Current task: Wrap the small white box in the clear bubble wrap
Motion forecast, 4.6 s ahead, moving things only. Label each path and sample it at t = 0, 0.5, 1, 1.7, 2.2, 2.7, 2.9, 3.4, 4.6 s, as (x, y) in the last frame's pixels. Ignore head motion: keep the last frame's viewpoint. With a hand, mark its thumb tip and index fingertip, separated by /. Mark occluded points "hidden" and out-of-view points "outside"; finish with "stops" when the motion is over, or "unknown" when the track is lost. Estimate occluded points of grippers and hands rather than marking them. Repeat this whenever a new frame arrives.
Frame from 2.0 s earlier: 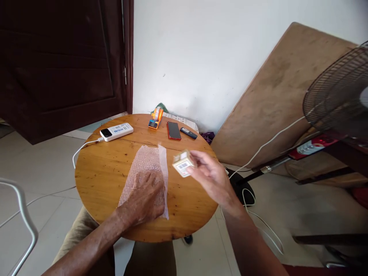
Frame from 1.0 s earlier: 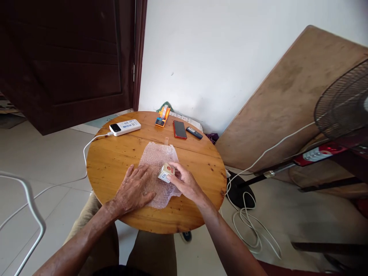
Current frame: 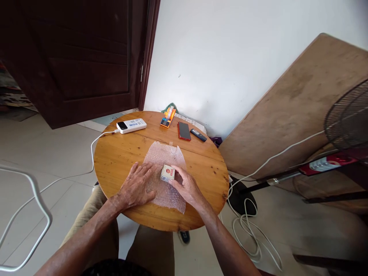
small white box: (167, 174) (168, 174) (168, 174) (168, 172) (169, 172) (169, 178) (169, 181) (169, 181) (161, 180)
clear bubble wrap sheet: (163, 176) (165, 176) (171, 168) (170, 168) (169, 164) (169, 168) (169, 170) (168, 170) (161, 169)
left hand: (151, 189)/(157, 167) (145, 198)/(158, 188) (162, 182)/(164, 178) (160, 180)/(163, 183) (161, 172)/(164, 174) (163, 174)/(164, 176) (163, 177)/(163, 179) (162, 176)/(164, 177) (148, 170)/(148, 165)
right hand: (171, 181)/(169, 166) (178, 200)/(176, 180) (181, 190)/(176, 194) (170, 179)/(164, 166) (179, 174)/(174, 166) (176, 177)/(177, 179) (176, 180)/(177, 182) (178, 178)/(179, 182) (167, 184)/(160, 177)

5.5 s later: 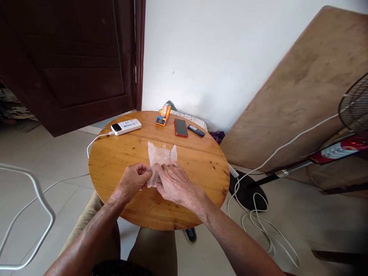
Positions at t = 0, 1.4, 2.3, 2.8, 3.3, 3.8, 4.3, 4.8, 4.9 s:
small white box: (158, 177) (167, 180) (167, 181) (168, 179) (168, 180) (166, 180) (162, 181) stops
clear bubble wrap sheet: (161, 163) (168, 169) (168, 169) (168, 168) (169, 168) (165, 167) (161, 167) stops
left hand: (152, 173)/(150, 175) (156, 186)/(163, 183) (158, 185)/(164, 183) (159, 183)/(164, 184) (160, 183)/(165, 184) (161, 183)/(164, 184) (153, 189)/(165, 187) (152, 182)/(160, 180) (156, 177)/(159, 178)
right hand: (159, 182)/(156, 174) (177, 177)/(179, 166) (172, 175)/(173, 166) (172, 171)/(175, 163) (175, 171)/(177, 166) (168, 168)/(171, 160) (168, 177)/(167, 162) (166, 181)/(164, 162) (166, 181)/(165, 161)

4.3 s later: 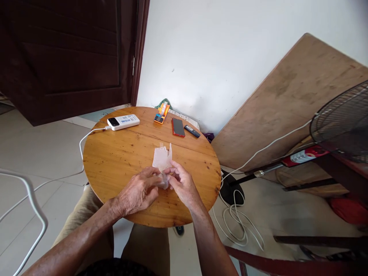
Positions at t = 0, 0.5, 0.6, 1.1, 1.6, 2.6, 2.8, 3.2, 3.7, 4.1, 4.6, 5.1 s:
clear bubble wrap sheet: (162, 166) (162, 166) (161, 166) (163, 165) (165, 165) (163, 165) (163, 164) (163, 162) (163, 161) (161, 171) (159, 183) (159, 186)
left hand: (154, 187)/(166, 186) (154, 180)/(161, 179) (157, 175)/(160, 177) (160, 175)/(160, 175) (162, 175)/(164, 168) (164, 176)/(170, 171) (164, 176)/(170, 172) (164, 175)/(171, 172) (163, 174)/(166, 173) (160, 173)/(156, 165) (161, 184)/(162, 173) (156, 182)/(164, 173)
right hand: (169, 176)/(167, 161) (165, 180)/(165, 161) (165, 180)/(165, 161) (180, 168)/(175, 158) (175, 162)/(169, 164) (170, 155)/(171, 153) (167, 153)/(169, 154) (163, 150)/(166, 151) (166, 148)/(170, 149) (167, 168)/(169, 168) (167, 188)/(162, 189) (168, 189)/(158, 188)

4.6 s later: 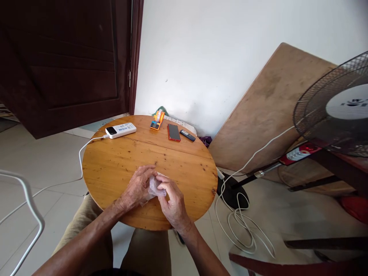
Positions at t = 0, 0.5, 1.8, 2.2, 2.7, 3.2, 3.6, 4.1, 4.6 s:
small white box: (155, 186) (155, 189) (159, 176) stops
clear bubble wrap sheet: (155, 186) (155, 189) (159, 176) (159, 177) (159, 177) (158, 177) stops
left hand: (158, 187)/(158, 176) (152, 185)/(160, 176) (160, 171)/(159, 160) (162, 176)/(159, 158) (159, 175)/(161, 159) (159, 175)/(160, 158) (159, 171)/(160, 158) (158, 173)/(160, 161) (158, 172)/(161, 162)
right hand: (162, 190)/(158, 191) (164, 192)/(154, 191) (162, 172)/(165, 162) (166, 172)/(167, 161) (164, 176)/(159, 163) (165, 164)/(161, 166) (163, 168)/(158, 171) (164, 171)/(157, 170) (162, 174)/(156, 173)

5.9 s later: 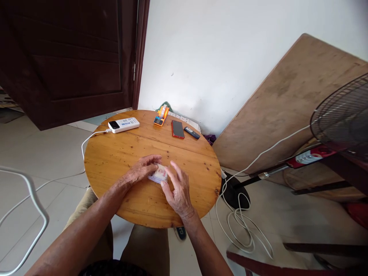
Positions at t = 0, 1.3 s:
right hand: (164, 181)/(164, 167) (164, 184)/(172, 162)

